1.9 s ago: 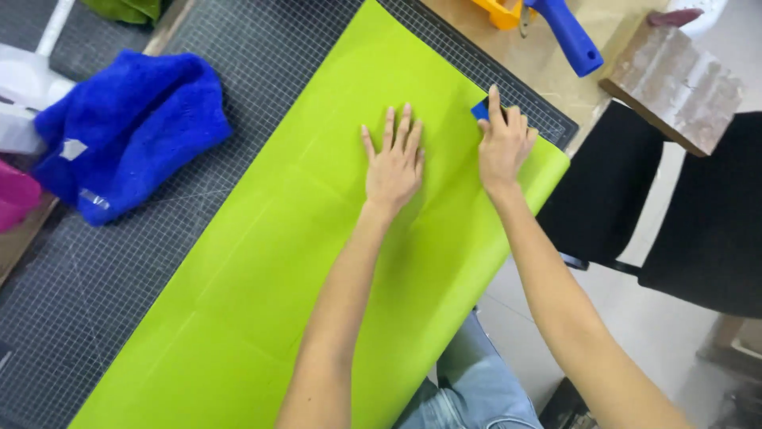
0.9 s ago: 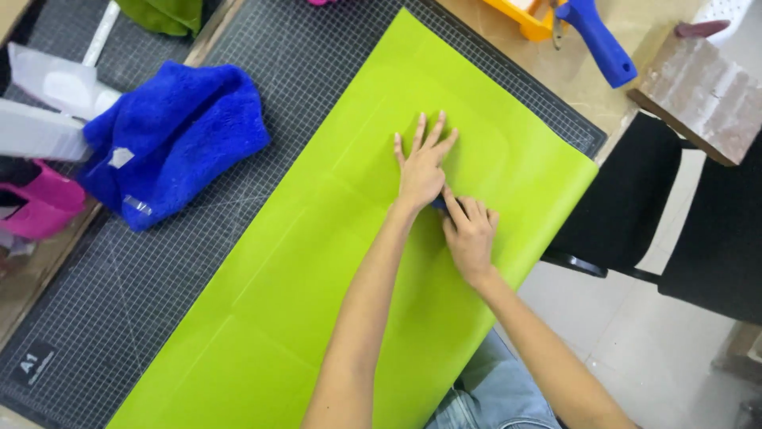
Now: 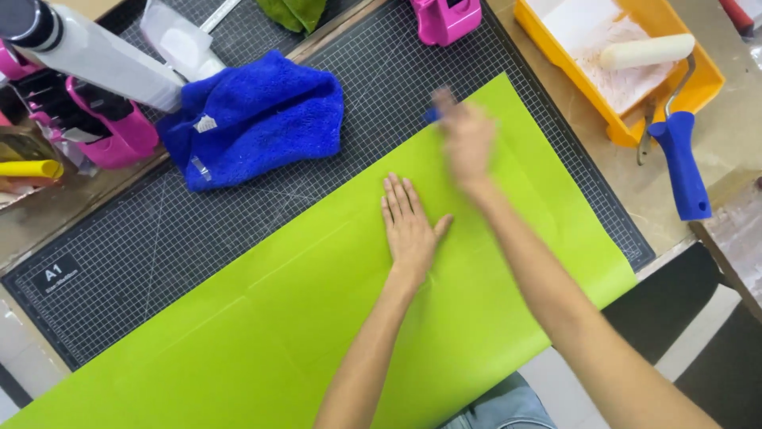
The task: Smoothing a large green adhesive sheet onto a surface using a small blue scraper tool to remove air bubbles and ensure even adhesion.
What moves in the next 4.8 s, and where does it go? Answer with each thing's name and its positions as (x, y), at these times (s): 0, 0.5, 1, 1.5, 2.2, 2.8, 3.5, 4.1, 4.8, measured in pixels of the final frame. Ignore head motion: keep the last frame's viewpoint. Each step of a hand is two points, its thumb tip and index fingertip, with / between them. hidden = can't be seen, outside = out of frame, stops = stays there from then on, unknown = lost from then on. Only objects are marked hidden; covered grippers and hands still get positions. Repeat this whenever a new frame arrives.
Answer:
small blue scraper with black edge: (437, 116) (454, 120) (465, 115) (425, 145) (379, 162) (434, 168) (476, 88) (408, 131) (440, 138)
left hand: (450, 217)/(406, 181) (452, 219)/(406, 181) (453, 216)/(408, 179) (449, 215)/(397, 183) (436, 213)/(398, 189) (452, 171)/(443, 158) (465, 97)/(485, 58) (402, 143)/(416, 104) (429, 146)/(458, 118)
right hand: (431, 131)/(431, 98) (461, 123)/(459, 97) (464, 122)/(465, 90) (434, 150)/(427, 147) (387, 169)/(374, 141) (440, 198)/(442, 171) (459, 182)/(469, 154) stops

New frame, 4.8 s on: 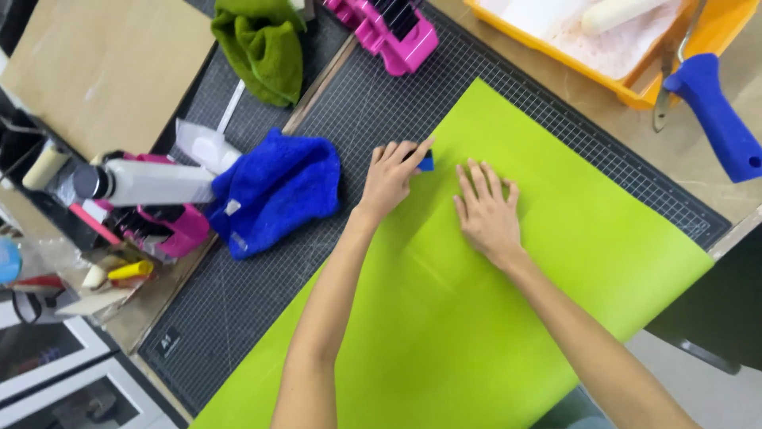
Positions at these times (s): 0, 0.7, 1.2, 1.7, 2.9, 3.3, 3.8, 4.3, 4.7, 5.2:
small blue scraper with black edge: (423, 162) (472, 109) (465, 101) (476, 112) (367, 189) (374, 185) (385, 197) (510, 269) (594, 206) (587, 194)
left hand: (417, 171)/(432, 140) (465, 113)/(493, 95) (452, 97)/(488, 84) (468, 116)/(498, 100) (372, 203)/(385, 195) (380, 201)/(388, 195) (393, 213)/(403, 204) (481, 266)/(489, 245) (486, 264)/(485, 228) (480, 258)/(483, 226)
right hand: (456, 199)/(457, 169) (456, 199)/(458, 169) (455, 200)/(459, 168) (455, 198)/(458, 170) (456, 197)/(457, 169) (456, 197)/(457, 168) (455, 198)/(456, 169) (511, 277)/(521, 245) (586, 213)/(606, 191) (582, 201)/(599, 177)

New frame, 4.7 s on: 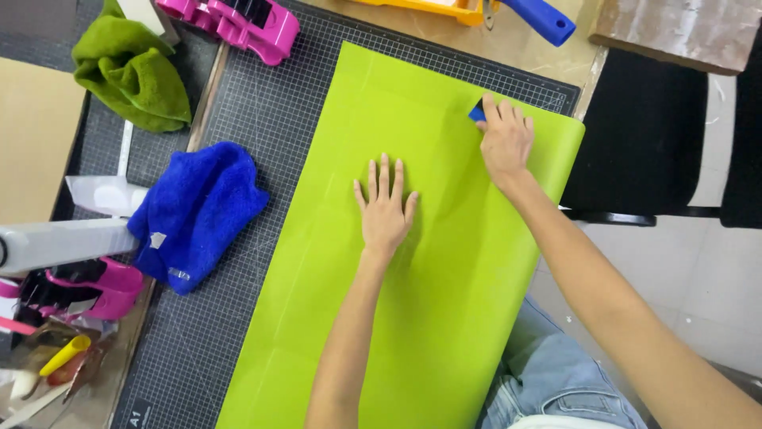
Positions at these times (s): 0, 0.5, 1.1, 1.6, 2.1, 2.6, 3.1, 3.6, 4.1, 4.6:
small blue scraper with black edge: (480, 113) (471, 106) (426, 212) (426, 217) (440, 214) (499, 127) (490, 138) (467, 205) (461, 202) (493, 121)
left hand: (415, 193)/(401, 162) (408, 191)/(399, 162) (402, 192)/(398, 164) (403, 188)/(400, 160) (402, 187)/(400, 159) (400, 190)/(399, 162) (399, 194)/(397, 164) (401, 194)/(398, 163) (400, 192)/(398, 164) (405, 199)/(403, 166)
right hand: (477, 122)/(482, 97) (470, 114)/(472, 87) (430, 223)/(423, 202) (431, 223)/(418, 202) (444, 219)/(430, 203) (491, 133)/(507, 125) (481, 133)/(498, 131) (461, 203)/(477, 204) (454, 209)/(467, 199) (491, 131)/(499, 110)

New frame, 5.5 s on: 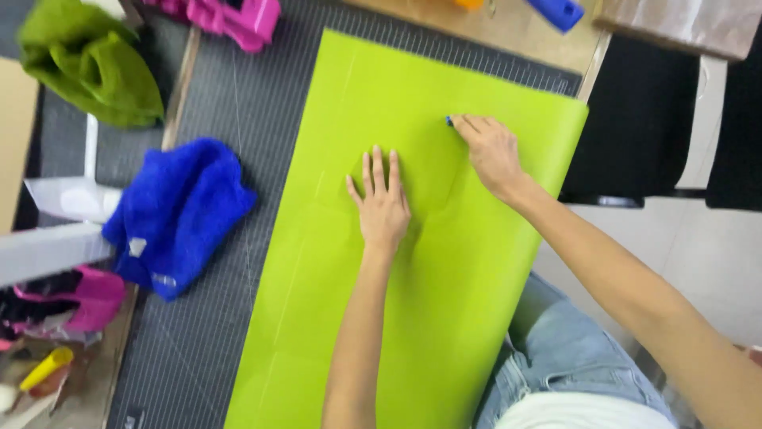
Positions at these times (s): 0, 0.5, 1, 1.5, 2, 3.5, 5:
small blue scraper with black edge: (454, 122) (461, 222) (434, 210) (450, 101) (367, 152) (331, 153) (375, 248)
left hand: (397, 187)/(394, 153) (398, 187)/(396, 155) (395, 183)/(392, 151) (384, 187)/(384, 154) (330, 202)/(305, 187) (334, 208)/(298, 205) (353, 311)/(330, 295)
right hand: (465, 134)/(455, 121) (455, 233)/(440, 216) (429, 224)/(416, 204) (446, 112)/(457, 97) (367, 157)/(365, 146) (342, 149)/(336, 147) (383, 248)/(360, 242)

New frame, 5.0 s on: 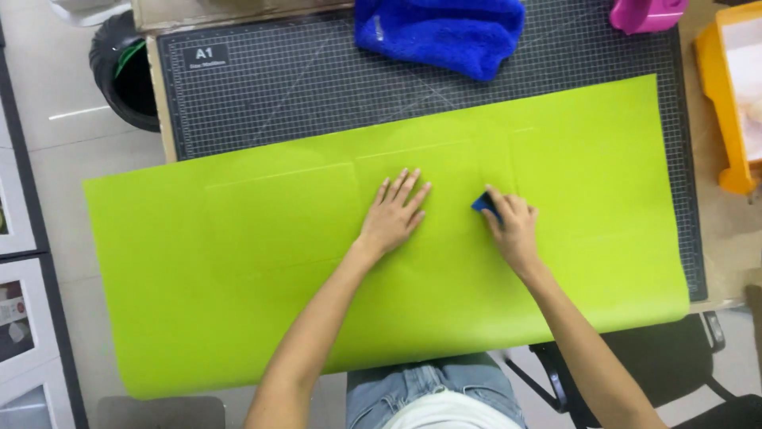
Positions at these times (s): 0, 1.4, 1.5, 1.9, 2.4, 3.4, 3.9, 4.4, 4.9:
small blue scraper with black edge: (486, 205) (369, 127) (362, 115) (297, 170) (277, 174) (180, 163) (265, 273) (263, 279) (289, 300)
left hand: (422, 213)/(429, 186) (418, 182)/(395, 169) (417, 183)/(395, 167) (281, 200)/(238, 196) (275, 199)/(233, 195) (273, 205)/(235, 196) (235, 229)/(227, 203) (168, 245)/(189, 210) (170, 245)/(189, 211)
right hand: (487, 213)/(489, 190) (368, 129)/(365, 119) (358, 122)/(358, 106) (300, 180)/(290, 160) (279, 183)/(267, 167) (180, 170)/(162, 156) (271, 261)/(254, 272) (268, 271)/(253, 279) (294, 297)/(281, 301)

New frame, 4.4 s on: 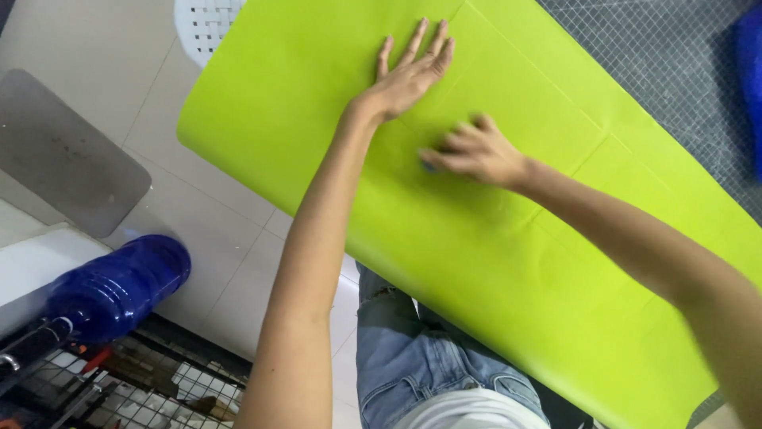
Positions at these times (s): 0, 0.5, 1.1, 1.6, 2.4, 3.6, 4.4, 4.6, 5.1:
small blue scraper with black edge: (431, 164) (442, 209) (385, 148) (382, 144) (456, 156) (681, 166) (691, 123) (699, 128) (699, 207)
left hand: (450, 51)/(445, 21) (447, 52)/(443, 23) (446, 54)/(449, 24) (445, 54)/(446, 23) (453, 131)/(456, 40) (661, 197)/(653, 148) (670, 202)/(681, 157) (670, 205)/(684, 159) (681, 239)/(701, 206)
right hand: (440, 162)/(424, 155) (449, 211)/(432, 202) (403, 138)/(380, 143) (399, 133)/(377, 138) (463, 150)/(450, 146) (669, 172)/(686, 150) (678, 133)/(695, 103) (684, 138)/(704, 109) (690, 222)/(722, 201)

